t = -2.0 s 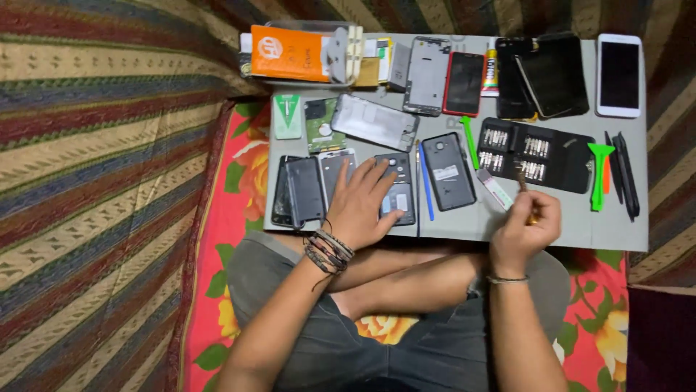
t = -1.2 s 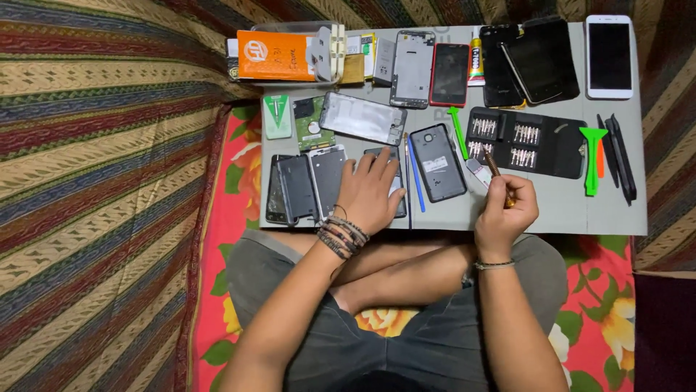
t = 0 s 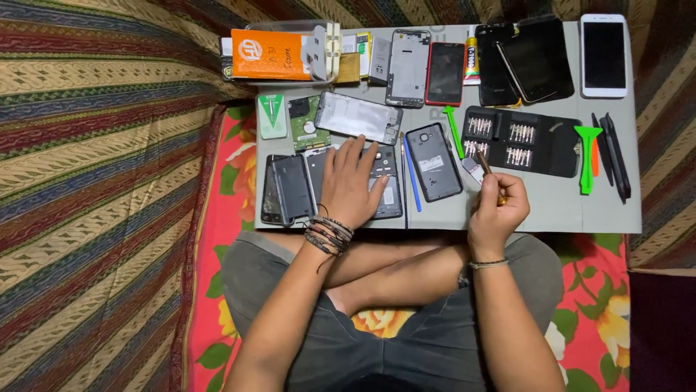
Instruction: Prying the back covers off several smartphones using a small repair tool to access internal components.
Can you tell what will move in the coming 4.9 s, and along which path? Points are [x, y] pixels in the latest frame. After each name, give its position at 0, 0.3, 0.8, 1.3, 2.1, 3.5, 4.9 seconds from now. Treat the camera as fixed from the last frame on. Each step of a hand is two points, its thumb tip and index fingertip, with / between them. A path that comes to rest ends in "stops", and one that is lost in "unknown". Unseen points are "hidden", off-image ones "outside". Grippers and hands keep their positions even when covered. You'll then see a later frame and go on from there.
copper-colored precision screwdriver: [490, 177] [492, 177] [491, 176] [492, 177] [488, 179] [432, 260] [434, 237]
left hand: [386, 176]/[376, 145] [425, 195]/[423, 171] [436, 188]/[435, 179] [423, 170]/[426, 166] [437, 179]/[433, 168] [389, 237]/[390, 235] [399, 234]/[403, 222]
right hand: [490, 175]/[488, 178] [490, 174]/[487, 178] [491, 174]/[487, 177] [491, 173]/[485, 179] [489, 176]/[484, 181] [432, 266]/[442, 256] [435, 243]/[431, 241]

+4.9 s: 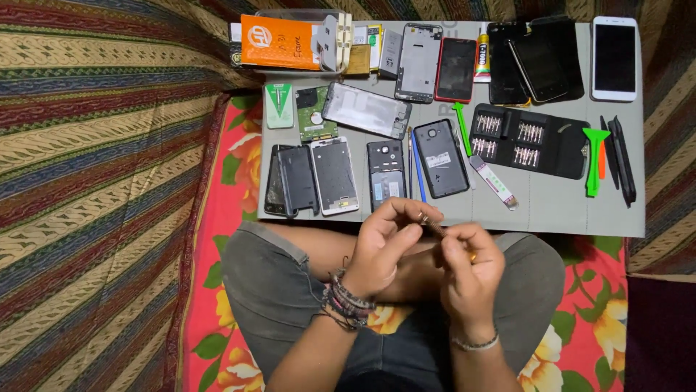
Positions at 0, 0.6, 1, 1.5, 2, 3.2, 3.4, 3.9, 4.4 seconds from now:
copper-colored precision screwdriver: [447, 236] [437, 140] [429, 136] [427, 133] [404, 132] [433, 118] [492, 132] [518, 181] [515, 185]
left hand: [414, 232]/[419, 220] [401, 183]/[401, 152] [399, 182]/[402, 152] [399, 182]/[403, 150] [396, 182]/[397, 158] [401, 185]/[402, 151] [400, 183]/[402, 152] [441, 186]/[441, 181] [449, 189]/[441, 195]
right hand: [448, 243]/[444, 241] [435, 144]/[447, 141] [429, 142]/[439, 134] [428, 137]/[439, 130] [397, 139]/[414, 125] [435, 116]/[448, 119] [497, 127]/[492, 138] [531, 173]/[516, 191] [529, 176]/[513, 192]

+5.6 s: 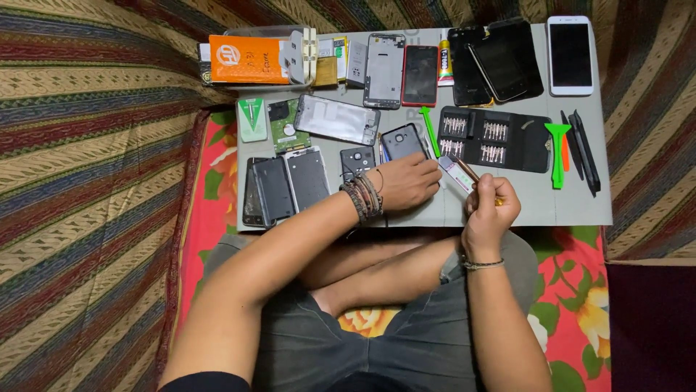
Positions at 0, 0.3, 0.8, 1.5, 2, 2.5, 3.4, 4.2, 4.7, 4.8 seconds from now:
copper-colored precision screwdriver: [478, 181] [477, 181] [436, 207] [424, 217] [422, 216] [418, 217] [387, 226] [366, 220] stops
left hand: [435, 185]/[425, 185] [416, 176]/[412, 175] [375, 192]/[377, 192] [388, 204]/[387, 203] [386, 204]/[385, 208] [382, 207]/[382, 213] [331, 221]/[332, 217] [344, 219]/[342, 208] stops
right hand: [488, 173]/[476, 190] [485, 174]/[474, 191] [438, 200]/[437, 210] [426, 212]/[427, 220] [425, 207]/[427, 227] [414, 211]/[418, 228] [376, 223]/[388, 226] [356, 222]/[372, 219] stops

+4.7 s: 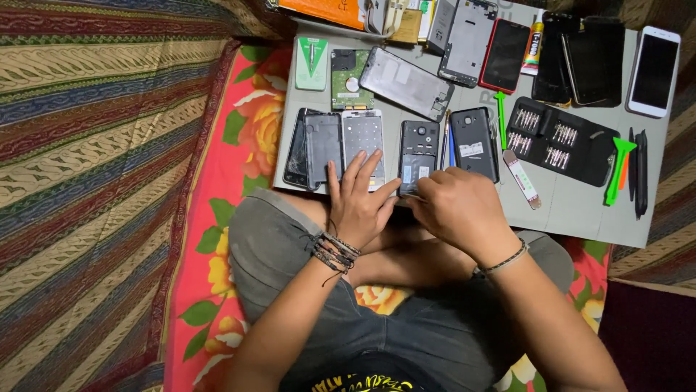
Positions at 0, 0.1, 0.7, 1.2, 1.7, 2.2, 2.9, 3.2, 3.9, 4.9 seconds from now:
copper-colored precision screwdriver: [425, 199] [424, 198] [421, 195] [421, 192] [439, 188] [553, 174] [541, 182] stops
left hand: [398, 193]/[397, 181] [397, 193]/[398, 181] [394, 192]/[397, 181] [394, 194]/[397, 181] [397, 196]/[396, 182] [415, 192]/[410, 180] [473, 167]/[471, 161] [477, 157]/[477, 154] [476, 154]/[477, 150] [486, 153]/[471, 143]
right hand: [414, 199]/[433, 198] [413, 201]/[430, 196] [414, 202]/[429, 189] [416, 196]/[426, 187] [436, 187]/[447, 190] [571, 177]/[547, 180] [554, 181]/[537, 185] stops

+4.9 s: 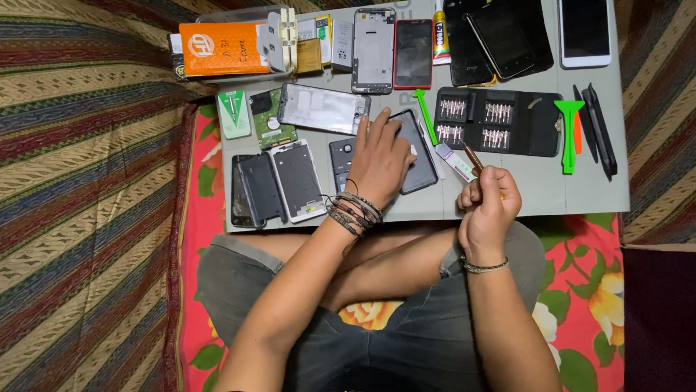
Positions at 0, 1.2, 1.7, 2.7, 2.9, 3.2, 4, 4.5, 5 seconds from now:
copper-colored precision screwdriver: [481, 169] [482, 169] [429, 222] [397, 236] [397, 236] [397, 237] [399, 233] stops
left hand: [418, 154]/[401, 149] [371, 165]/[380, 164] [369, 191]/[373, 187] [352, 213]/[358, 211] [350, 213]/[357, 211] [352, 212]/[358, 209] [357, 213]/[365, 207] [360, 213]/[367, 207] [365, 217]/[374, 212]
right hand: [493, 167]/[479, 173] [494, 168]/[480, 174] [436, 222]/[427, 217] [399, 237]/[397, 234] [397, 237]/[396, 235] [397, 238]/[395, 235] [403, 231]/[393, 236] [404, 231]/[393, 234] [401, 229]/[390, 231]

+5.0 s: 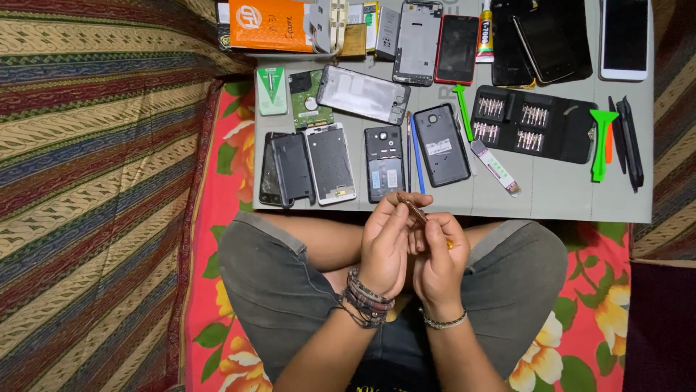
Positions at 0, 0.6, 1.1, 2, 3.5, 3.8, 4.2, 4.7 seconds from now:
copper-colored precision screwdriver: [427, 222] [427, 220] [441, 179] [433, 147] [414, 130] [414, 130] [416, 131] [466, 131]
left hand: [402, 204]/[411, 200] [407, 208]/[409, 199] [394, 207]/[384, 166] [405, 189]/[395, 152] stops
right hand: [433, 221]/[419, 223] [423, 220]/[427, 215] [433, 184]/[442, 178] [425, 153]/[436, 146] [404, 137]/[423, 129] [405, 135]/[421, 130] [412, 137]/[422, 130] [464, 126]/[467, 132]

